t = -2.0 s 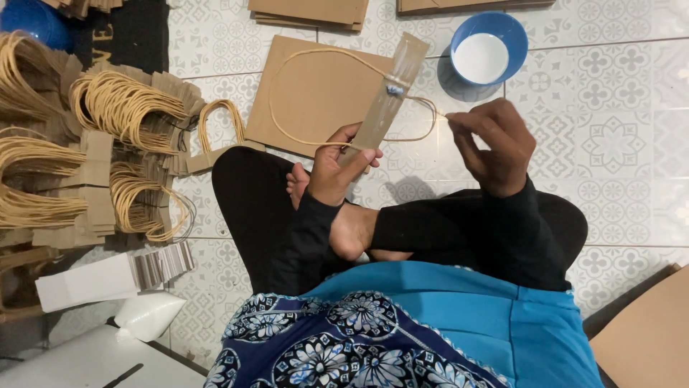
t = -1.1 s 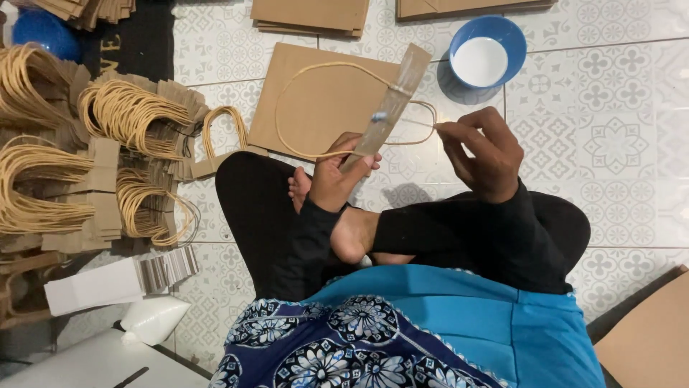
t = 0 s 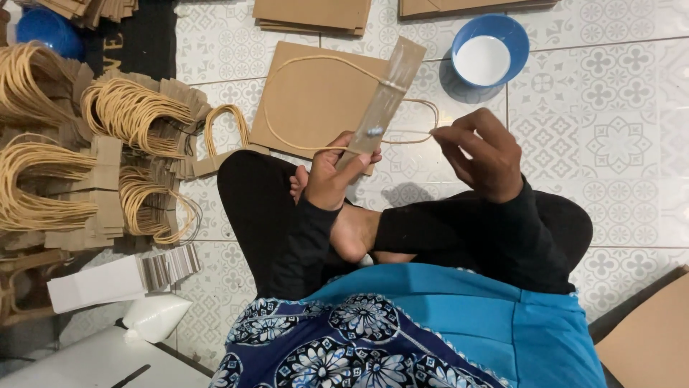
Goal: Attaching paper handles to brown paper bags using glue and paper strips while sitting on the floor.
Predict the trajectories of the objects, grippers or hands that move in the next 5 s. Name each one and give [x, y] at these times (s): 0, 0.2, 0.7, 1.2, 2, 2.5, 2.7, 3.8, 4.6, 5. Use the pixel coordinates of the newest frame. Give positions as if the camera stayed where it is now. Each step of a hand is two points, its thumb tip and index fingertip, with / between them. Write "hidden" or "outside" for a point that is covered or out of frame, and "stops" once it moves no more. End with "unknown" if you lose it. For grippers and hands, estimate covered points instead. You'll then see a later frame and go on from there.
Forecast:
twisted paper handle with brown backing strip: [382, 106] [380, 109] [378, 107] [379, 110] [388, 117] [388, 114] [393, 115] [399, 120] [409, 122] [385, 95]
thin glue stick with blue tip: [404, 131] [420, 110] [422, 108] [427, 108] [418, 112] [391, 136] [412, 114] [377, 155] [404, 126] [419, 115]
left hand: [368, 157]/[370, 141] [369, 158]/[369, 142] [368, 162]/[365, 139] [371, 164]/[366, 140] [376, 166]/[375, 147] [375, 170]/[373, 148] [378, 170]/[377, 152] [383, 175]/[388, 155] [385, 177]/[388, 157] [367, 148]/[363, 126]
right hand: [442, 130]/[435, 132] [456, 120]/[448, 121] [459, 116]/[451, 116] [464, 115]/[458, 116] [443, 123]/[444, 117] [420, 143]/[418, 137] [438, 122]/[434, 118] [409, 157]/[410, 155] [431, 134]/[432, 130] [449, 128]/[446, 122]

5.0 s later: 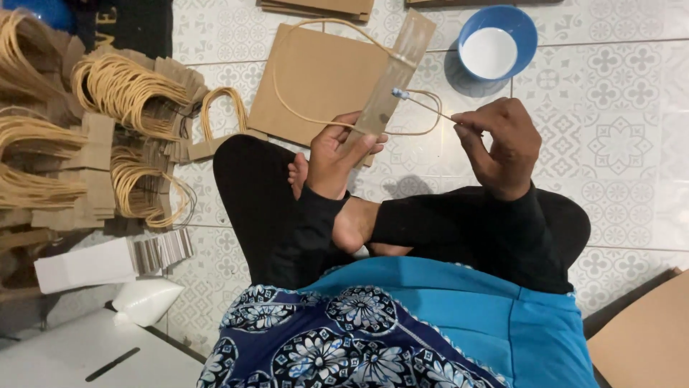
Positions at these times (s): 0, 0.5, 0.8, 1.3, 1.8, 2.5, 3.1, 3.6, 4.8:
twisted paper handle with brown backing strip: [392, 84] [396, 77] [394, 74] [387, 77] [385, 73] [376, 73] [376, 73] [376, 73] [391, 94]
thin glue stick with blue tip: [427, 107] [400, 121] [397, 125] [389, 129] [390, 130] [389, 141] [389, 139] [395, 131] [438, 95]
left hand: [371, 138]/[367, 116] [365, 144]/[360, 101] [363, 146]/[358, 96] [361, 146]/[353, 95] [358, 147]/[347, 93] [351, 157]/[340, 89] [349, 157]/[337, 87] [349, 157]/[339, 86] [358, 162]/[357, 89]
right hand: [457, 121]/[455, 115] [432, 126]/[426, 125] [430, 131]/[421, 133] [422, 141]/[414, 142] [422, 141]/[414, 142] [424, 146]/[418, 146] [426, 144]/[416, 144] [428, 140]/[422, 141] [470, 100]/[463, 100]

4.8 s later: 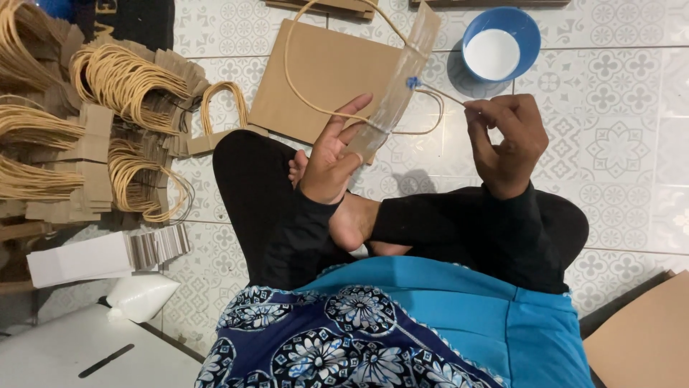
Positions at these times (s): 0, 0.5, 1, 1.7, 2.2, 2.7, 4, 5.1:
twisted paper handle with brown backing strip: [396, 93] [406, 90] [404, 87] [390, 73] [376, 70] [380, 73] [380, 75] [375, 70]
thin glue stick with blue tip: [442, 95] [425, 125] [470, 83] [396, 138] [382, 135] [386, 132] [394, 128] [386, 147]
left hand: [360, 160]/[362, 86] [362, 160]/[363, 86] [354, 164]/[363, 97] [363, 149]/[355, 86] [332, 110]/[348, 101] [334, 111]/[351, 104] [335, 111]/[352, 105] [328, 109]/[343, 103]
right hand: [475, 101]/[468, 101] [460, 121]/[457, 122] [492, 107]/[497, 100] [432, 139]/[423, 141] [413, 147]/[403, 146] [417, 137]/[411, 134] [423, 133]/[419, 130] [415, 148]/[412, 146]

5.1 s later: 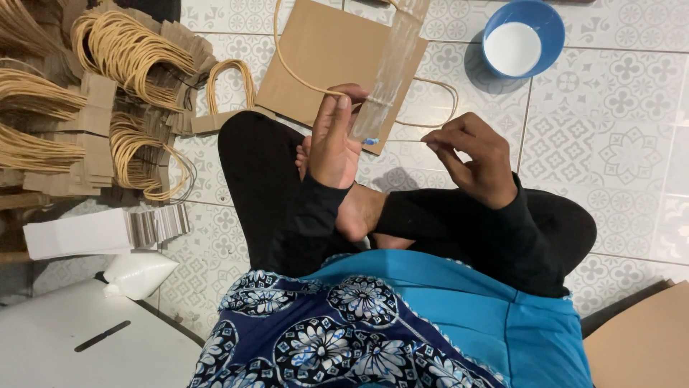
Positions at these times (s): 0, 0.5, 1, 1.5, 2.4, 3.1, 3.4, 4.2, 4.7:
twisted paper handle with brown backing strip: [395, 58] [391, 59] [394, 59] [394, 59] [402, 63] [396, 62] [403, 65] [409, 72] [408, 75]
thin glue stick with blue tip: [399, 140] [396, 145] [404, 137] [394, 141] [387, 141] [390, 141] [423, 105] [403, 130] [420, 112]
left hand: [343, 97]/[359, 92] [342, 96]/[355, 90] [342, 97]/[356, 91] [348, 97]/[361, 90] [354, 101]/[373, 96] [350, 99]/[368, 95] [352, 98]/[373, 96] [361, 102]/[378, 94] [363, 106]/[379, 102]
right hand: [429, 142]/[426, 140] [428, 149]/[424, 146] [435, 141]/[431, 139] [429, 145]/[421, 146] [415, 146]/[410, 145] [423, 146]/[417, 146] [454, 119]/[446, 116] [437, 136]/[426, 140] [452, 124]/[439, 125]

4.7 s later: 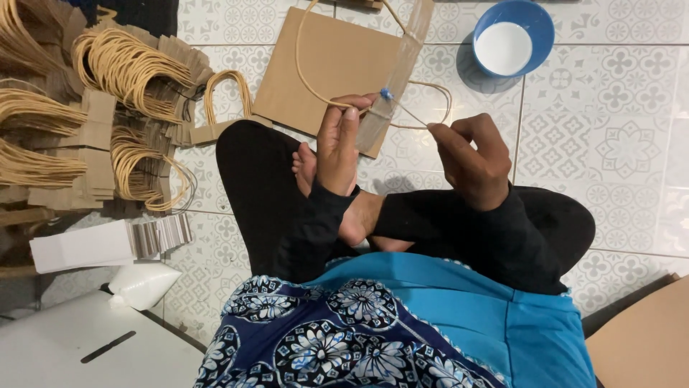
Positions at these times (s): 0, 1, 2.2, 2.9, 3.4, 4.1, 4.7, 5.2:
twisted paper handle with brown backing strip: [397, 78] [389, 71] [403, 81] [406, 95] [414, 106] [417, 108] [411, 106] [419, 123]
thin glue stick with blue tip: [410, 113] [402, 137] [418, 125] [456, 87] [450, 98] [468, 83] [524, 54] [502, 91]
left hand: [354, 109]/[370, 105] [338, 102]/[349, 101] [347, 106]/[357, 107] [351, 112]/[362, 115] [358, 116]/[367, 122] [361, 119]/[370, 125] [355, 124]/[365, 123] [375, 137]/[385, 137]
right hand: [443, 124]/[430, 126] [439, 137]/[432, 141] [452, 126]/[448, 126] [488, 101]/[479, 99] [481, 103]/[476, 102] [492, 100]/[486, 96] [536, 74]/[543, 69] [491, 87]/[499, 80]

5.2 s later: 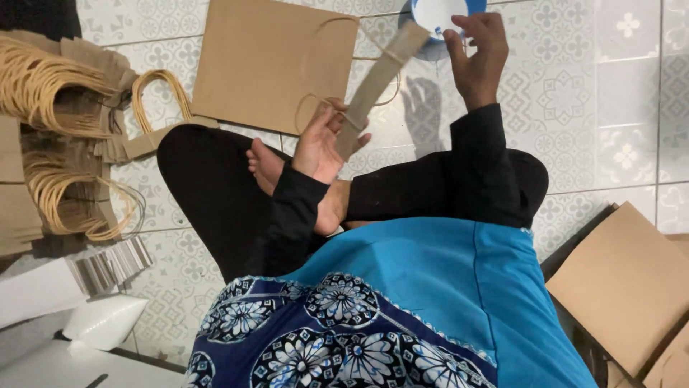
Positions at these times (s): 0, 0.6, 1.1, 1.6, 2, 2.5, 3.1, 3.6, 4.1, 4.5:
twisted paper handle with brown backing strip: [372, 86] [534, 53] [571, 51] [370, 99] [345, 83] [340, 75] stops
flat brown paper bag: [276, 65] [276, 65] [281, 63] [287, 58] [283, 27] [290, 11] [302, 21] [297, 21] [288, 27] [284, 29]
left hand: [327, 110]/[338, 108] [355, 107]/[356, 88] [344, 99]/[348, 92] [316, 87]/[320, 67] [314, 92]/[318, 66] [323, 91]/[325, 62] [334, 103]/[334, 73] stops
right hand: [444, 33]/[452, 24] [525, 2]/outside [523, 16]/outside [409, 81]/[403, 75] [381, 59]/[372, 58] [366, 52]/[363, 49] [369, 62]/[363, 56] [363, 60]/[360, 56] [367, 63]/[359, 56] [362, 60]/[356, 56]

